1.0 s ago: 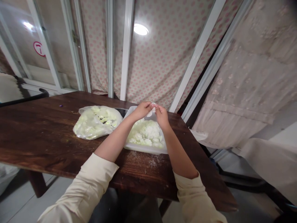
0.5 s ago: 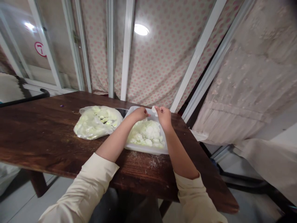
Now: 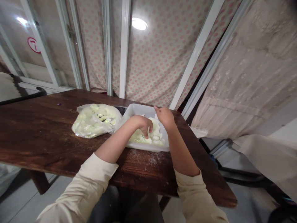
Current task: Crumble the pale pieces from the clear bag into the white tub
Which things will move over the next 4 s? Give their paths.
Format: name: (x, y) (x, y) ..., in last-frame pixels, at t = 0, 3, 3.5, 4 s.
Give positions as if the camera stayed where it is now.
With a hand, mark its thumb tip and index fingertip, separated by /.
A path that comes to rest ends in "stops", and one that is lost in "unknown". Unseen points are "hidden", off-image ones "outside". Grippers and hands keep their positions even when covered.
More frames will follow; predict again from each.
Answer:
pale yellow-green chunk: hidden hidden (148, 104) (148, 111)
left hand: (146, 139)/(150, 133) (104, 100)/(100, 92) (153, 103)/(157, 86) (153, 115)/(163, 93)
right hand: (155, 107)/(157, 116) (159, 103)/(161, 115) (152, 100)/(145, 115) (145, 106)/(146, 116)

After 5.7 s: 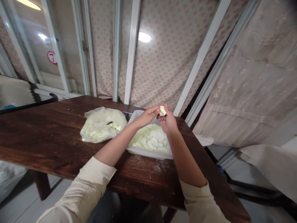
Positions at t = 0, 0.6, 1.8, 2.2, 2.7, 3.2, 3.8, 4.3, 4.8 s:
pale yellow-green chunk: (162, 111) (160, 115) (157, 115) (157, 113) (157, 112) (160, 113) (159, 114) stops
left hand: (164, 110)/(168, 109) (163, 109)/(166, 114) (160, 108)/(162, 114) (159, 107)/(161, 114) (159, 107)/(161, 114) (160, 110)/(161, 115) (161, 113)/(164, 116) (157, 107)/(161, 112) (159, 113)/(164, 113)
right hand: (164, 103)/(162, 111) (162, 105)/(161, 113) (158, 106)/(158, 114) (160, 105)/(160, 114) (161, 105)/(160, 114) (163, 104)/(161, 114) (161, 105)/(160, 113) stops

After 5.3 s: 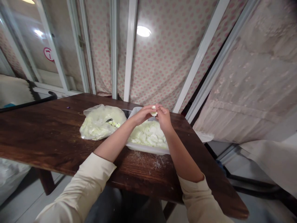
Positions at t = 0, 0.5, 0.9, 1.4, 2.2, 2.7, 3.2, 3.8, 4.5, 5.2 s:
pale yellow-green chunk: (154, 111) (157, 110) (152, 113) (152, 110) (155, 113) (154, 110) (154, 111) (155, 111) (152, 109) (150, 107)
left hand: (159, 110)/(162, 108) (160, 110)/(159, 113) (151, 113)/(150, 114) (153, 109)/(151, 112) (156, 109)/(154, 116) (153, 107)/(151, 113) (153, 109)/(154, 114) (154, 112)/(156, 114) (150, 106)/(150, 111) (148, 105)/(148, 109)
right hand: (157, 104)/(156, 113) (159, 103)/(159, 112) (151, 112)/(150, 115) (155, 110)/(157, 111) (155, 108)/(156, 114) (153, 109)/(152, 113) (153, 110)/(153, 113) (155, 109)/(153, 113) (151, 110)/(150, 113) (150, 113)/(153, 119)

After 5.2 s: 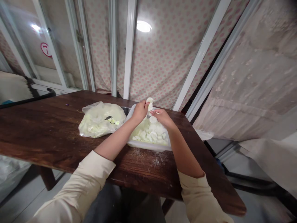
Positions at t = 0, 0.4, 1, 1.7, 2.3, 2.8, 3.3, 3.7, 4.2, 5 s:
pale yellow-green chunk: (150, 104) (150, 103) (148, 103) (152, 106) (151, 109) (158, 113) (158, 112) (160, 111) (162, 110) (157, 110)
left hand: (148, 103)/(148, 106) (149, 103)/(149, 107) (146, 102)/(146, 106) (149, 108)/(150, 109) (148, 105)/(148, 111) (148, 108)/(148, 112) (147, 113)/(150, 109) (150, 109)/(152, 108) (152, 106)/(150, 109) (157, 109)/(157, 111)
right hand: (150, 111)/(153, 117) (151, 108)/(151, 113) (154, 107)/(157, 112) (151, 110)/(150, 114) (155, 107)/(157, 114) (156, 105)/(158, 108) (155, 106)/(158, 108) (158, 103)/(159, 106) (161, 101)/(161, 107) (158, 102)/(157, 107)

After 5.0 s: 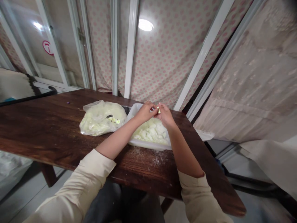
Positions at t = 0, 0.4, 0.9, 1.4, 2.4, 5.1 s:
left hand: (158, 109)/(158, 111) (154, 106)/(152, 110) (154, 106)/(152, 107) (154, 105)/(153, 107) (154, 105)/(153, 109) (144, 132)/(150, 127)
right hand: (159, 102)/(158, 107) (154, 106)/(155, 109) stops

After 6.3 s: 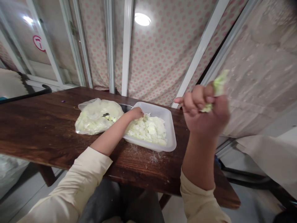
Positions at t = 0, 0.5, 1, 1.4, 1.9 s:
pale yellow-green chunk: (217, 88) (150, 108) (136, 143) (130, 144) (120, 150)
left hand: (143, 117)/(142, 118) (142, 119)/(143, 116) (144, 118)/(140, 119) (138, 117)/(142, 117) (137, 120)/(142, 119)
right hand: (216, 89)/(208, 104) (151, 107)/(155, 113) (138, 142)/(149, 144) (135, 144)/(138, 149) (127, 151)/(127, 155)

